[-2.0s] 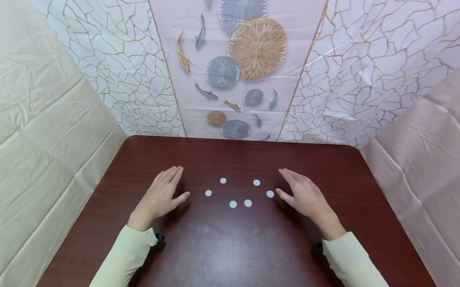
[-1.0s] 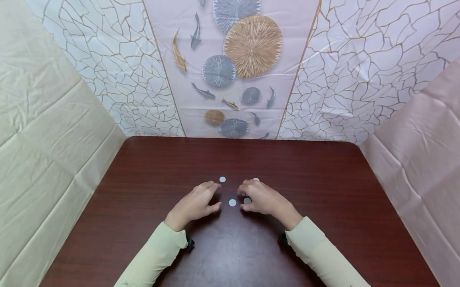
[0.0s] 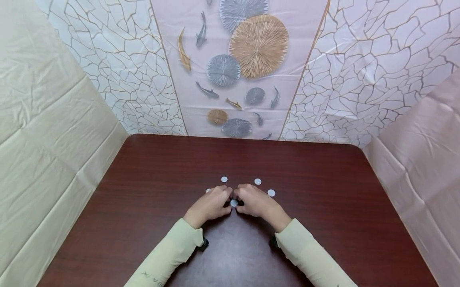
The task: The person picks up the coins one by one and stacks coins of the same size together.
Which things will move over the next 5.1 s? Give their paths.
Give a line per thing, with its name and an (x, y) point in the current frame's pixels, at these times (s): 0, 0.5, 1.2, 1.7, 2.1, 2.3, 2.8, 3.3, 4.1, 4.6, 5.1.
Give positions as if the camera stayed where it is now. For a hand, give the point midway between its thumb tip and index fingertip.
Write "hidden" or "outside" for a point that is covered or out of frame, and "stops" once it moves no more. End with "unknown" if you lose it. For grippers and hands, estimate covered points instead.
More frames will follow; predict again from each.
silver coin: (249, 202) (249, 202) (249, 202) (249, 202) (249, 202) (249, 202) (248, 202) (247, 202) (241, 203) (233, 208) (230, 208)
left hand: (234, 203) (235, 203) (233, 208) (231, 209) stops
right hand: (242, 204) (241, 204) (239, 210) (240, 208) (250, 200) (252, 201) (253, 203) (254, 204) (247, 203) (239, 208) (237, 209)

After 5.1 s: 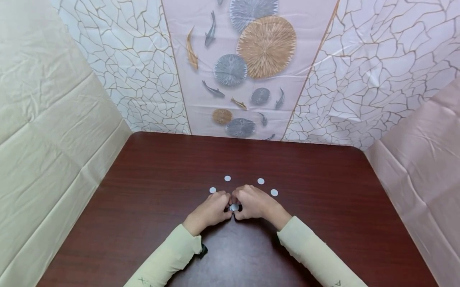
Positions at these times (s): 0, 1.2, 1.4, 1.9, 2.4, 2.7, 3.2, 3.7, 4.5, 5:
right hand: (241, 208) (238, 209) (239, 209) (240, 208) (241, 209) (241, 209) (250, 205) (269, 200) (280, 193) (278, 193)

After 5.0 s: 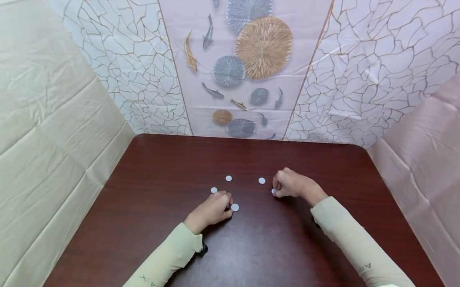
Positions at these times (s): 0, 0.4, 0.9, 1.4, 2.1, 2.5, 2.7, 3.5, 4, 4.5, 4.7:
silver coin: (275, 191) (275, 191) (275, 192) (280, 193) (287, 205) (290, 209) stops
left hand: (236, 207) (236, 207) (235, 208) (236, 207) (236, 208) (237, 208) (237, 208) (233, 205) (250, 184) (264, 180) (264, 181)
right hand: (279, 192) (282, 193) (280, 192) (284, 193) (292, 204) (295, 208) stops

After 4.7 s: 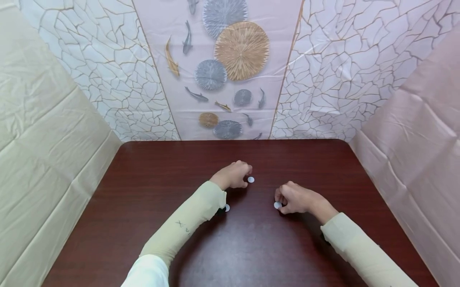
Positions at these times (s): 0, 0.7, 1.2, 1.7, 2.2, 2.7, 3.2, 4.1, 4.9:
silver coin: (251, 179) (251, 179) (251, 179) (252, 180) (253, 180) (253, 181) (253, 181) (255, 182) (259, 185)
left hand: (252, 180) (255, 179) (254, 177) (255, 178) (255, 181) (256, 181) (255, 181) (258, 183) (261, 186)

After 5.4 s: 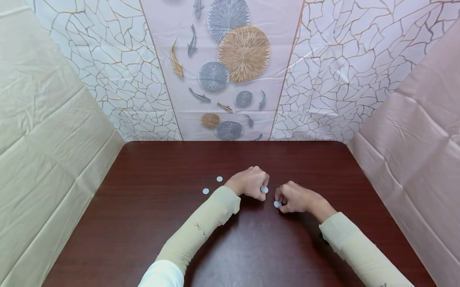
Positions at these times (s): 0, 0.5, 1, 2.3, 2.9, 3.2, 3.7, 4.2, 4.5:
silver coin: (264, 190) (267, 196) (270, 202) (276, 203) stops
left hand: (266, 191) (269, 197) (272, 204) (277, 205) stops

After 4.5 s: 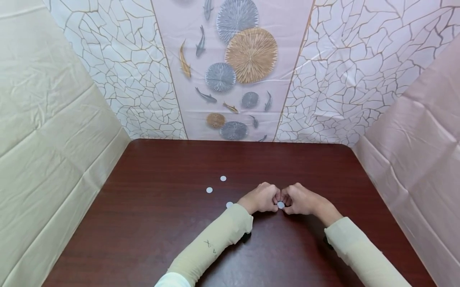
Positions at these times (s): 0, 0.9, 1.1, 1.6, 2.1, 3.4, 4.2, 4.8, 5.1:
small silver coin: (209, 190) (209, 190) (209, 190) (209, 190) (209, 190) (210, 191) (209, 191) (201, 197) (196, 201)
left hand: (280, 205) (275, 197) (267, 188) (235, 179) (212, 186) (214, 191) (212, 192) (204, 198) (199, 202)

